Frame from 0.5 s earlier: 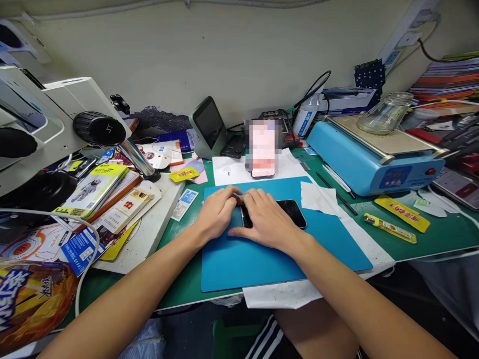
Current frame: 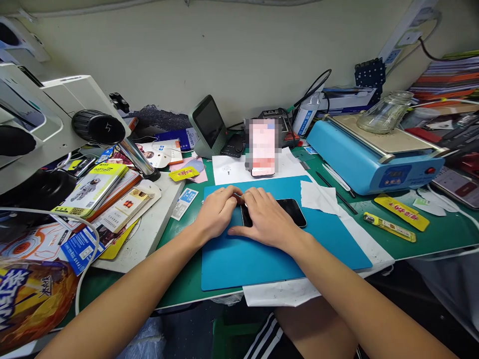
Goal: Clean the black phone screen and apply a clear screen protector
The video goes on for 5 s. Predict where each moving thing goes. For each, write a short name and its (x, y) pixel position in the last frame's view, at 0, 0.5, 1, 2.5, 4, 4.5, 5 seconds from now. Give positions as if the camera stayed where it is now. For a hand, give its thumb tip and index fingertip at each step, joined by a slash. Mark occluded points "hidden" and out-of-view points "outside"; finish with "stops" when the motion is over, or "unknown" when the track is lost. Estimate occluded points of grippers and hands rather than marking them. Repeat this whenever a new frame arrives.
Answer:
white cleaning wipe: (319, 197) (319, 197) (319, 197) (319, 197) (276, 220) (284, 206) (276, 206)
left hand: (233, 197)/(243, 199) (232, 198)/(242, 202) (233, 198)/(243, 202) (255, 211)/(250, 203) (257, 213)/(253, 195) (245, 200)/(250, 194) (247, 198)/(251, 196)
right hand: (227, 231)/(241, 208) (228, 230)/(240, 205) (228, 231)/(240, 205) (296, 146)/(286, 156) (252, 267)/(256, 217) (259, 239)/(263, 199) (252, 252)/(263, 207)

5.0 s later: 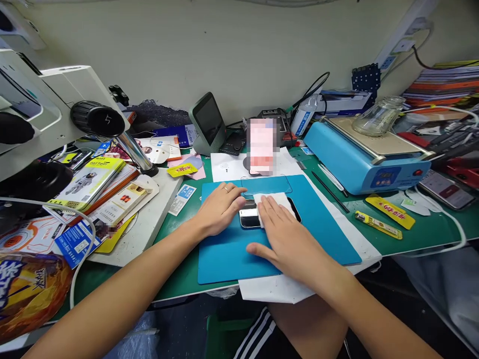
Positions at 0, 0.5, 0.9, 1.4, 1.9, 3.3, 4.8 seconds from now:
white cleaning wipe: (274, 203) (283, 199) (281, 201) (278, 199) (283, 198) (252, 206) (298, 210)
left hand: (246, 195)/(250, 193) (246, 195)/(249, 195) (246, 197)/(249, 198) (248, 197)/(249, 203) (246, 195)/(247, 187) (239, 192)/(245, 184) (241, 193)/(248, 194)
right hand: (250, 247)/(261, 204) (268, 228)/(276, 193) (266, 228)/(271, 197) (271, 220)/(269, 197) (277, 214)/(274, 198) (232, 238)/(237, 205) (288, 226)/(291, 204)

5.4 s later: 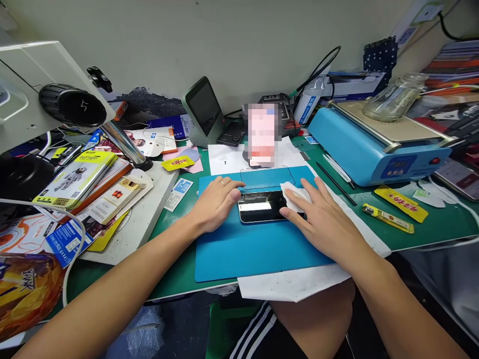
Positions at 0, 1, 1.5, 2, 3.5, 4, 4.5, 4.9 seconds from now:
white cleaning wipe: (294, 197) (299, 207) (290, 203) (297, 205) (263, 195) (281, 213) (275, 194) (260, 209)
left hand: (240, 187)/(247, 187) (260, 220)/(251, 193) (257, 227)/(252, 194) (258, 227)/(252, 194) (243, 188)/(247, 179) stops
right hand: (282, 208)/(285, 189) (283, 228)/(285, 205) (278, 221)/(280, 198) (271, 239)/(279, 199) (228, 232)/(240, 190) (259, 256)/(261, 211) (246, 233)/(259, 189) (237, 266)/(242, 209)

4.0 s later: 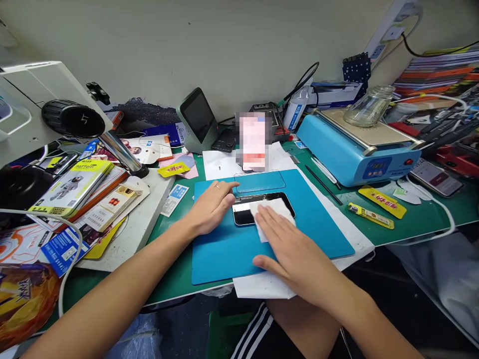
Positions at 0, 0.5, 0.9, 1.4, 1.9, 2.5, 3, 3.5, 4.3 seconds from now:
white cleaning wipe: (272, 213) (266, 196) (252, 211) (278, 197) (252, 210) (255, 199) (277, 209) (249, 202) (313, 214)
right hand: (252, 255)/(253, 213) (238, 234)/(251, 192) (230, 265)/(235, 212) (247, 230)/(262, 190) (225, 261)/(233, 211) (222, 239)/(236, 194) (261, 246)/(263, 206) (219, 248)/(229, 201) (316, 206)/(306, 200)

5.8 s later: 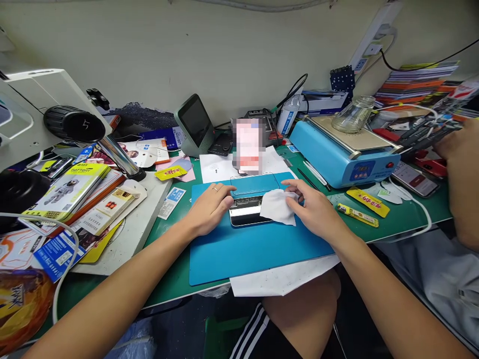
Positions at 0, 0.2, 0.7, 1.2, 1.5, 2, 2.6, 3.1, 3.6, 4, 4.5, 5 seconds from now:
white cleaning wipe: (278, 206) (276, 209) (272, 209) (265, 213) (259, 198) (265, 206) (269, 213) (265, 208) (270, 200) (278, 213) (260, 201) (272, 213)
left hand: (232, 195)/(237, 192) (232, 195)/(238, 193) (233, 195)/(238, 192) (233, 195)/(238, 193) (233, 195)/(238, 193) (234, 195)/(238, 193) (234, 196)/(238, 194) (235, 198)/(238, 195) (236, 198)/(239, 196) (237, 200)/(239, 199) stops
right hand: (287, 195)/(280, 184) (286, 205)/(272, 192) (278, 220)/(267, 203) (263, 230)/(258, 212) (257, 220)/(254, 200) (260, 232)/(263, 209) (265, 237)/(267, 211) (259, 235)/(262, 209) (262, 220)/(266, 201) (270, 242)/(279, 210) (255, 227)/(254, 199) (266, 241)/(268, 213)

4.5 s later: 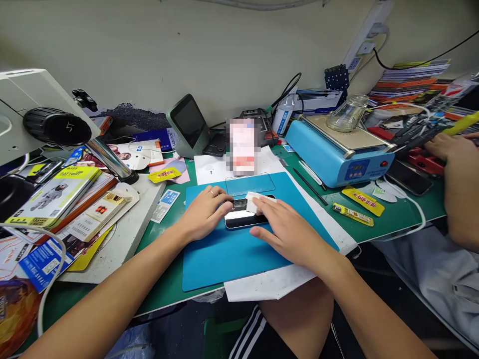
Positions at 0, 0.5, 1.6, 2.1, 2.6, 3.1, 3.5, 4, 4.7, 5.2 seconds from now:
white cleaning wipe: (254, 202) (267, 214) (234, 227) (267, 200) (231, 207) (256, 219) (259, 201) (262, 208) (274, 205) (297, 185)
left hand: (232, 201)/(235, 204) (230, 200)/(234, 203) (222, 197)/(234, 196) (225, 197)/(235, 197) (224, 197)/(233, 191) (227, 198)/(234, 201) (227, 199)/(235, 203) (228, 198)/(236, 201) stops
right hand: (249, 230)/(249, 201) (261, 243)/(263, 215) (230, 277)/(231, 234) (265, 225)/(267, 195) (212, 247)/(221, 206) (255, 253)/(254, 214) (258, 227)/(256, 196) (264, 237)/(259, 211) (288, 215)/(274, 203) (294, 185)/(290, 175)

